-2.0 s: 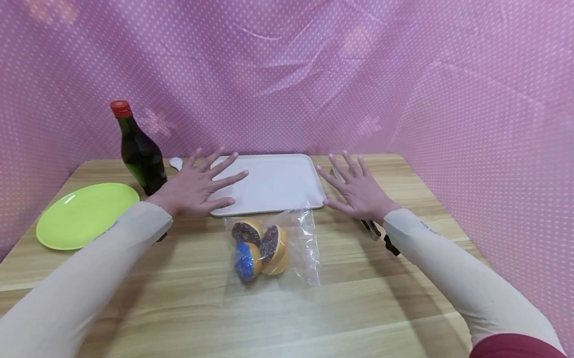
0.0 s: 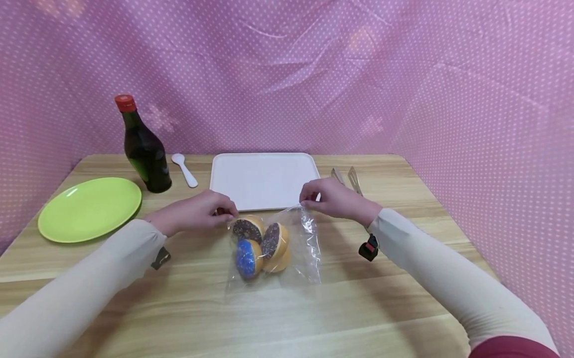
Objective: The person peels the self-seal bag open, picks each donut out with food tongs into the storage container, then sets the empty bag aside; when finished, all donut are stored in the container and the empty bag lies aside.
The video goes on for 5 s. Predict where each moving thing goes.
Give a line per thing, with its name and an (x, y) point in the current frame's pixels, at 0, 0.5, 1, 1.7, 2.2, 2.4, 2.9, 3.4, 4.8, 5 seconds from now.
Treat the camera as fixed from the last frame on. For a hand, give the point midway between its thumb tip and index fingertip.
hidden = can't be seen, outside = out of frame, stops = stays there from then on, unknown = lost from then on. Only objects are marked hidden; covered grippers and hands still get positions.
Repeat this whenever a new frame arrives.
clear self-seal plastic bag: (274, 248) (272, 249) (271, 247) (271, 247) (272, 246) (271, 245) (271, 241) (273, 241) (273, 238) (272, 236)
left hand: (231, 220) (229, 220) (226, 219) (227, 219) (228, 217) (227, 218) (222, 217) (223, 217) (221, 213) (220, 210)
right hand: (299, 206) (304, 205) (310, 204) (316, 200) (308, 216) (312, 216) (321, 219) (309, 225) stops

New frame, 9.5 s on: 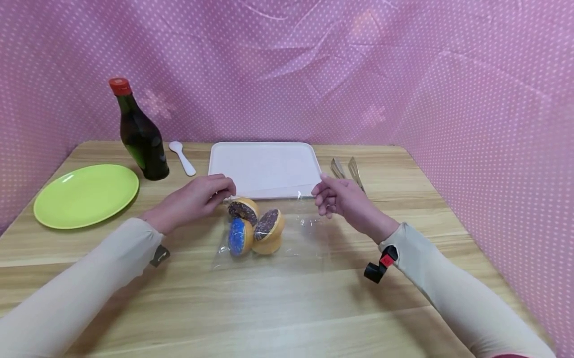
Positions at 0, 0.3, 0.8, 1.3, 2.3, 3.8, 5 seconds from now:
metal food tongs: (356, 190) (356, 190) (358, 192) (365, 173) (354, 216) (317, 216) (332, 216)
right hand: (315, 185) (340, 173) (350, 188) (359, 179) (348, 220) (317, 219) (331, 220)

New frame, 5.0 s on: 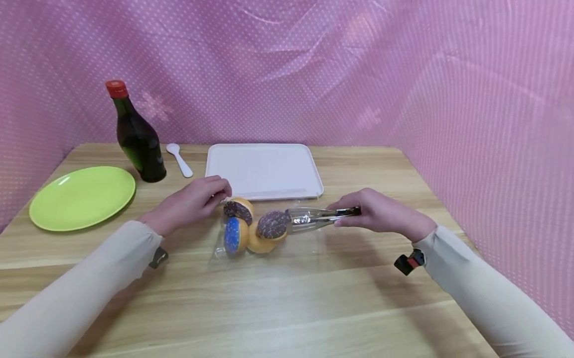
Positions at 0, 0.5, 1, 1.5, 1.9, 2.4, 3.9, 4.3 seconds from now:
metal food tongs: (328, 216) (363, 210) (373, 177) (308, 158) (278, 158) (271, 161) (360, 185) (360, 211)
chocolate sprinkled donut: (274, 226) (307, 210) (324, 164) (271, 148) (245, 150) (236, 152) stops
right hand: (327, 220) (362, 212) (370, 183) (307, 164) (277, 165) (268, 166) (356, 190) (357, 213)

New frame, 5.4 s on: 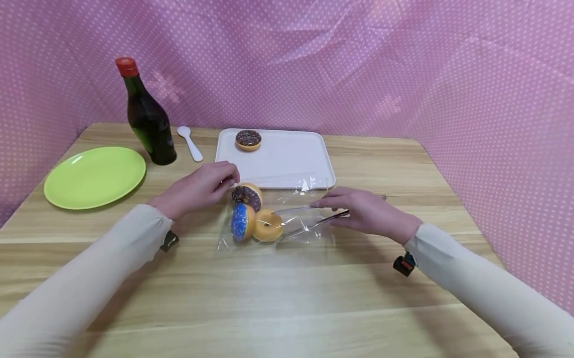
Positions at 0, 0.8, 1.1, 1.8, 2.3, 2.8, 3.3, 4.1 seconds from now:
metal food tongs: (325, 217) (322, 211) (323, 209) (341, 208) (380, 202) (369, 174) (337, 162) (325, 165)
blue sprinkled donut: (267, 225) (266, 218) (267, 215) (285, 209) (322, 194) (319, 153) (297, 135) (286, 139)
right hand: (317, 216) (313, 214) (315, 213) (336, 211) (372, 202) (359, 172) (325, 157) (313, 160)

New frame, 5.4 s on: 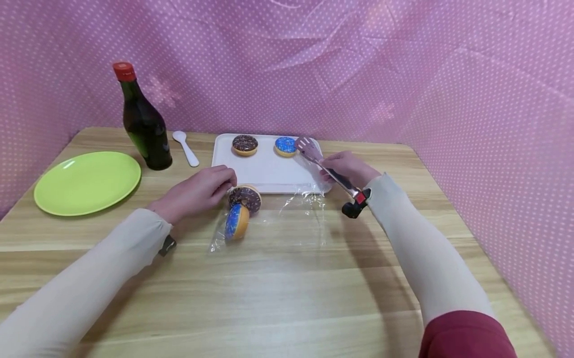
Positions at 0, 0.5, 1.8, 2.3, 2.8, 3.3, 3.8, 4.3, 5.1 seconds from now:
metal food tongs: (328, 170) (359, 173) (314, 222) (296, 221) (301, 224) (308, 224) (343, 216) (385, 208) (337, 181)
blue sprinkled donut: (237, 222) (237, 222) (237, 222) (237, 222) (239, 223) (248, 224) (286, 209) (331, 190) (293, 160)
right hand: (316, 166) (345, 171) (307, 227) (289, 228) (292, 229) (300, 230) (334, 220) (372, 208) (328, 181)

